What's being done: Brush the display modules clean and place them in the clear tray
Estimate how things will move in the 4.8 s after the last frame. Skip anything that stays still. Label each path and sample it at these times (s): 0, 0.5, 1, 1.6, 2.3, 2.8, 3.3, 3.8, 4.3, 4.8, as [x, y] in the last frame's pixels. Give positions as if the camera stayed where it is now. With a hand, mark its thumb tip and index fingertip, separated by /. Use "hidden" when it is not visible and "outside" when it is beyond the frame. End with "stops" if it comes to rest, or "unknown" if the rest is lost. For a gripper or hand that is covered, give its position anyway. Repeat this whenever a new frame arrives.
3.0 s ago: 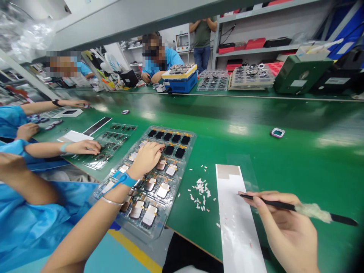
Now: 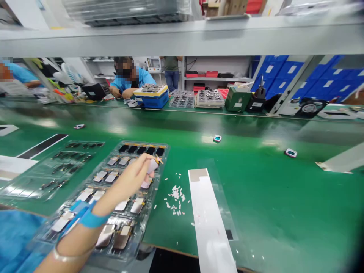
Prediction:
black tweezers with taped grip: hidden [207, 218] [205, 211] [205, 210] [199, 216] [199, 217] [199, 208] [213, 187] [214, 192] [214, 196]
small display module with flex cable: [152, 165] [185, 201] [186, 200] [185, 200] [184, 202] [184, 203] [173, 193] [185, 201] [190, 202] [190, 201]
left hand: [149, 162]/[154, 165] [191, 198]/[194, 201] [191, 195]/[193, 199] [190, 196]/[192, 200] [189, 197]/[190, 202] [190, 199]/[193, 202] [173, 188]/[175, 190] [186, 194]/[185, 198] [192, 198]/[191, 201] [194, 198]/[193, 201]

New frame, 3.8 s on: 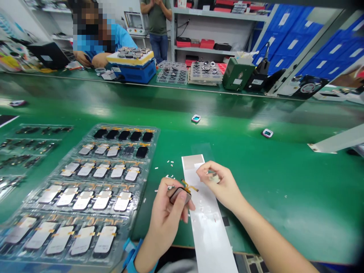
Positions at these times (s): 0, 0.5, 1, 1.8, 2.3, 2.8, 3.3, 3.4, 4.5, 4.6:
black tweezers with taped grip: [212, 177] [214, 183] [212, 187] [214, 154] [213, 155] [254, 181] [252, 192] [252, 192] [251, 195] [247, 192]
small display module with flex cable: [179, 195] [186, 195] [185, 194] [195, 184] [196, 183] [196, 185] [199, 187] stops
small gray adhesive patch: hidden hidden hidden [197, 161] [196, 161] [206, 178] [203, 183] [203, 183] [201, 186] [200, 186]
left hand: [181, 188]/[179, 191] [188, 191]/[187, 193] [190, 190]/[188, 192] [198, 188]/[202, 185] [198, 186]/[201, 177] [196, 176]/[196, 179] [197, 180]/[198, 182] [196, 180]/[198, 183] stops
right hand: [196, 176]/[198, 179] [192, 189]/[194, 196] [193, 188]/[194, 194] [204, 156]/[206, 156] [202, 157]/[206, 157] [231, 174]/[237, 175] [231, 184]/[237, 186] [231, 184]/[238, 186] [224, 187]/[233, 190] [224, 186]/[231, 186]

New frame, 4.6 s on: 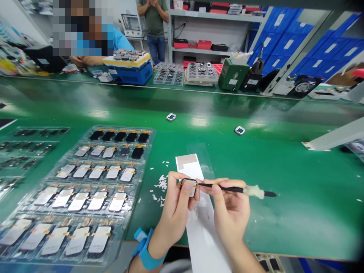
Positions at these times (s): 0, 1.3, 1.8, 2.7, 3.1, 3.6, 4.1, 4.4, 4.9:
black tweezers with taped grip: [237, 190] [210, 160] [214, 161] [207, 211] [201, 207] [206, 181] [210, 180] [208, 182] [208, 185]
small display module with flex cable: [189, 187] [121, 151] [122, 151] stops
small display module with flex cable: [137, 152] [137, 152] [138, 151] [182, 191] [181, 192] [178, 188] [181, 192] stops
left hand: [189, 179]/[191, 184] [129, 145]/[124, 146] [143, 151]/[138, 152] [188, 187]/[191, 190] [188, 188]/[190, 190] [181, 183]/[181, 186] [185, 187]/[184, 188] stops
right hand: [215, 184]/[222, 184] [198, 163]/[202, 162] [200, 162]/[204, 161] [195, 187]/[191, 186] [194, 185]/[190, 187] [195, 179]/[191, 179] [188, 187]/[191, 195] stops

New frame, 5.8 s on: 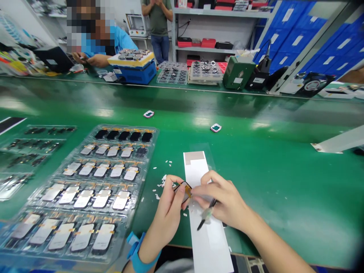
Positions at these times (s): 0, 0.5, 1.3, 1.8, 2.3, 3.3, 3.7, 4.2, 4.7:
black tweezers with taped grip: [209, 209] [222, 185] [213, 186] [212, 184] [213, 210] [215, 188] [215, 187] [214, 183] [219, 161]
small display module with flex cable: [184, 191] [184, 195] [185, 196] [186, 196] [185, 193] [184, 198] [185, 199] [186, 196] [187, 190]
left hand: [183, 183]/[183, 188] [187, 192]/[185, 191] [190, 195]/[190, 193] [193, 195]/[190, 193] [184, 186]/[186, 186] [192, 197]/[189, 194] [192, 196]/[189, 194] [192, 194]/[190, 191] [189, 187]/[188, 188]
right hand: [199, 195]/[192, 194] [200, 185]/[199, 189] [192, 197]/[199, 201] [191, 196]/[200, 201] [198, 201]/[193, 198] [191, 196]/[198, 201] [191, 196]/[197, 201] [192, 193]/[197, 197] [209, 158]/[201, 171]

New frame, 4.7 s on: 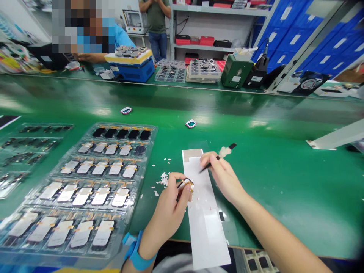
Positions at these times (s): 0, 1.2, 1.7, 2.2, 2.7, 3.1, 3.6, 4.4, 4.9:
black tweezers with taped grip: [217, 158] [212, 150] [207, 152] [236, 147] [244, 184] [244, 185] [243, 185] [242, 181] [270, 168]
small display module with flex cable: [185, 187] [188, 175] [184, 171] [178, 172] [194, 181] [195, 180] [194, 179] [189, 182] [176, 212]
long white sticker backing sheet: [203, 206] [207, 202] [219, 205] [213, 199] stops
small gray adhesive patch: [186, 159] [186, 159] [191, 165] [202, 156] [196, 179] [197, 177] [196, 177] [192, 180] hidden
left hand: [187, 184]/[187, 184] [191, 176]/[195, 176] [186, 172]/[190, 171] [182, 168]/[181, 169] [188, 174]/[192, 177] [191, 173]/[193, 176] [190, 171]/[193, 175] [192, 174]/[188, 178] [176, 206]/[181, 215]
right hand: [207, 155]/[200, 168] [200, 151]/[202, 152] [198, 153]/[200, 155] [221, 146]/[221, 149] [224, 176]/[225, 177] [224, 178]/[226, 179] [223, 178]/[226, 179] [224, 176]/[225, 177] [244, 153]/[246, 156]

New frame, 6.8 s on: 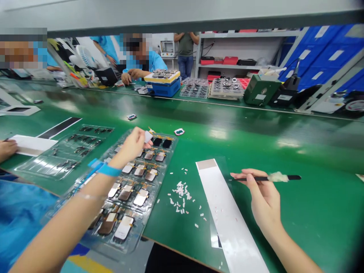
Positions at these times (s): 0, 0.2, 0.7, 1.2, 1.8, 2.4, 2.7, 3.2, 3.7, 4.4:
black tweezers with taped grip: [265, 178] [271, 209] [222, 223] [219, 206] [232, 199] [230, 199] [228, 206] [226, 202] [234, 157] [235, 157]
small display module with flex cable: [147, 136] [182, 187] [202, 200] [193, 196] [199, 204] [201, 203] [202, 203] [201, 202] [209, 187] [209, 187]
left hand: [145, 134]/[148, 137] [178, 183]/[185, 181] [205, 199]/[209, 202] [197, 192]/[199, 195] [199, 200]/[197, 201] [204, 202]/[202, 203] [204, 202]/[202, 201] [204, 200]/[202, 201] [212, 189]/[214, 183] [210, 191]/[213, 182]
right hand: [248, 174]/[242, 174] [245, 194]/[238, 192] [215, 202]/[210, 199] [214, 198]/[211, 203] [210, 198]/[208, 200] [207, 199]/[208, 210] [207, 200]/[207, 205] [209, 197]/[209, 205] [220, 156]/[223, 159] [223, 158]/[225, 159]

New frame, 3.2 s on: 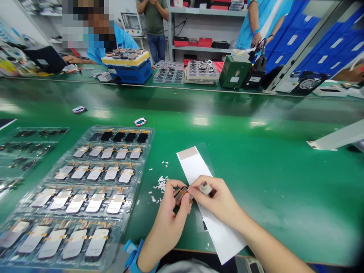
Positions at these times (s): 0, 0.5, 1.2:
black tweezers with taped grip: [207, 189] [212, 142] [214, 142]
small display module with flex cable: [182, 196] [191, 177] [191, 177]
left hand: [186, 192]/[185, 192] [194, 178]/[196, 172] [193, 180]/[195, 171]
right hand: [190, 188]/[191, 196] [199, 144]/[203, 145] [202, 145]/[205, 145]

